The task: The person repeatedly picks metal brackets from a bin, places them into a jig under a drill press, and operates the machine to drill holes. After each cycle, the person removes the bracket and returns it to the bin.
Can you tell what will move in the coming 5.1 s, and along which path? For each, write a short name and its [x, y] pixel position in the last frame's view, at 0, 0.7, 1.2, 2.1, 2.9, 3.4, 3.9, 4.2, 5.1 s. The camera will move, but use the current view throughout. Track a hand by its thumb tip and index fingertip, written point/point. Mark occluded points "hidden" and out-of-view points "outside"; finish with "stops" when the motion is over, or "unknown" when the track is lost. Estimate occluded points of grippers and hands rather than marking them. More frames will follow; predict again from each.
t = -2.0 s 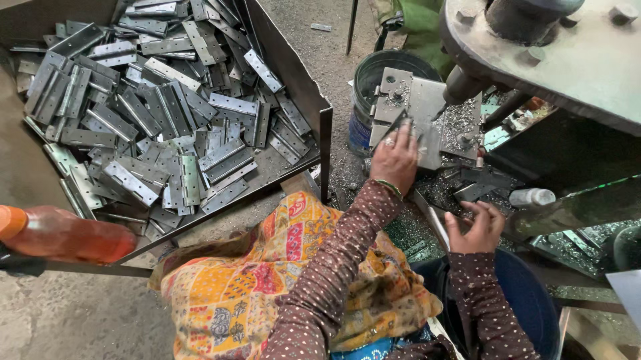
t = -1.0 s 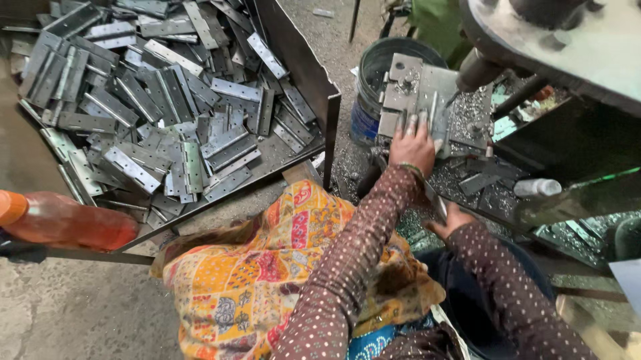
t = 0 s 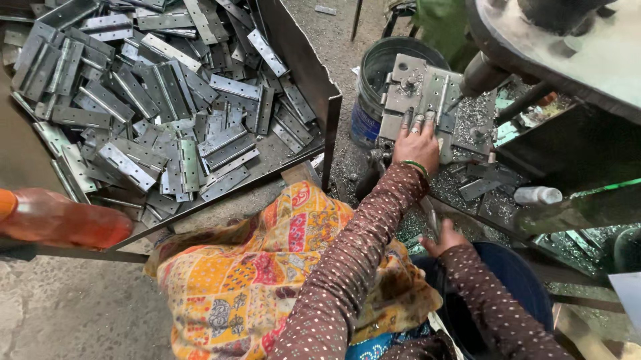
steel hinge bracket: [442, 100] [440, 83] [440, 83] [440, 83] [440, 83] [440, 83] [440, 83] [440, 83] hidden
steel hinge bracket: [182, 166] [182, 166] [182, 166] [166, 175] [187, 168] [424, 137] [431, 122] [435, 118] [434, 99]
bent metal drill press lever: [431, 217] [443, 222] [451, 205] [456, 207] [445, 207] [434, 209] [433, 211] [426, 223] [429, 214]
left hand: [430, 142]/[427, 135] [326, 214]/[295, 177] [144, 166]/[99, 163] [178, 201]/[152, 202] [186, 176]/[175, 180] [422, 176]/[422, 168] [422, 157]/[420, 147] [423, 155]/[422, 144] [427, 141]/[422, 129]
right hand: [420, 237]/[444, 225] [432, 236]/[454, 229] [442, 226]/[471, 217] [446, 224]/[475, 218] [435, 224]/[459, 217] [424, 227]/[447, 214] [427, 232]/[448, 219] [416, 243]/[436, 226] [418, 236]/[441, 224]

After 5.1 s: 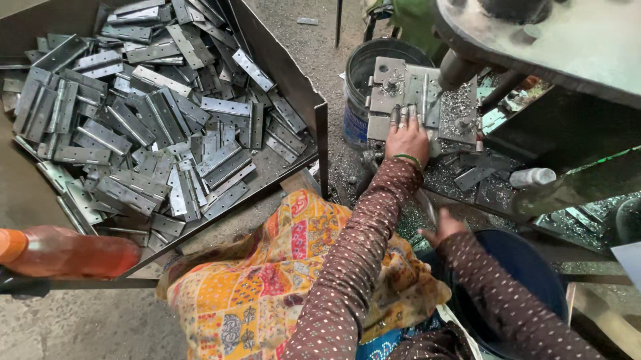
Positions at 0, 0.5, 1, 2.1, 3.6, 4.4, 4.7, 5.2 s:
steel hinge bracket: [423, 98] [421, 86] [420, 87] [441, 153] [418, 110] [424, 102] [422, 100] [424, 96]
left hand: [419, 139]/[414, 128] [416, 126]/[413, 122] [415, 124]/[410, 118] [432, 159]/[427, 153] [414, 139]/[411, 128] [418, 134]/[415, 122] [416, 138]/[413, 126] [419, 131]/[417, 120]
right hand: [420, 233]/[441, 219] [420, 232]/[442, 219] [418, 232]/[440, 214] [446, 202]/[471, 186] [420, 224]/[441, 211] [416, 233]/[434, 224] [417, 230]/[440, 216] [419, 231]/[442, 216]

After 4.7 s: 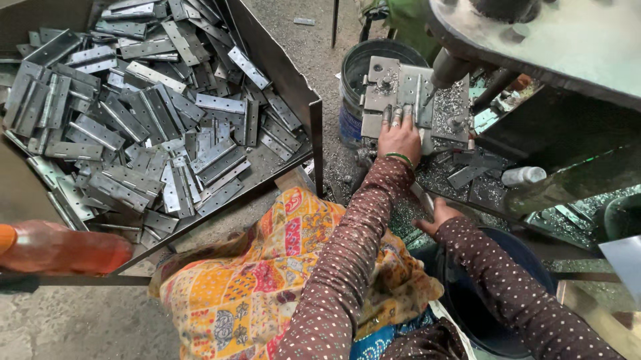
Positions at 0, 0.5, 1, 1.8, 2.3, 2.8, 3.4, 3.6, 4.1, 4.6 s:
steel hinge bracket: [417, 98] [419, 94] [414, 81] [414, 81] [414, 81] [414, 81] [414, 81] [414, 81] hidden hidden
steel hinge bracket: [218, 161] [218, 161] [218, 161] [214, 154] [218, 148] [338, 110] [413, 123] [414, 119] [410, 105] [411, 96]
bent metal drill press lever: [426, 201] [425, 208] [422, 216] [441, 209] [431, 216] [427, 202] [419, 208] [410, 223] stops
left hand: [411, 136]/[408, 124] [415, 129]/[412, 117] [407, 133]/[402, 126] [213, 165]/[193, 142] [230, 165]/[212, 148] [343, 142]/[326, 119] [408, 144]/[405, 131] [408, 142]/[404, 133] [407, 134]/[403, 124] [411, 129]/[405, 123]
right hand: [414, 228]/[436, 214] [415, 229]/[439, 213] [411, 233]/[431, 223] [432, 230]/[456, 220] [423, 239]/[447, 228] [414, 222]/[441, 210] [409, 231]/[432, 219] [403, 234]/[421, 224] [405, 235]/[424, 226] [407, 233]/[427, 223]

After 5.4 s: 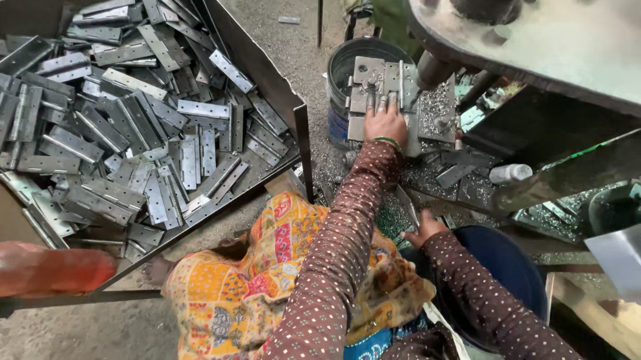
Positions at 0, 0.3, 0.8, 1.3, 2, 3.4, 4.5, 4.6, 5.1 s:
steel hinge bracket: [401, 85] [401, 87] [405, 107] [430, 145] [404, 139] [407, 96] [408, 86] stops
bent metal drill press lever: [411, 212] [406, 220] [414, 201] [424, 216] [424, 216] [420, 206] [425, 210] stops
left hand: [400, 122]/[396, 120] [398, 122]/[395, 123] [402, 159]/[397, 147] [416, 144]/[409, 142] [403, 162]/[393, 141] [404, 135]/[401, 128] [314, 157]/[305, 144] [259, 168]/[247, 157] [215, 182]/[211, 177]
right hand: [404, 232]/[425, 217] [400, 236]/[418, 225] [419, 214]/[440, 201] [436, 202]/[461, 188] [429, 206]/[451, 193] [410, 231]/[431, 220] [416, 229]/[438, 222] stops

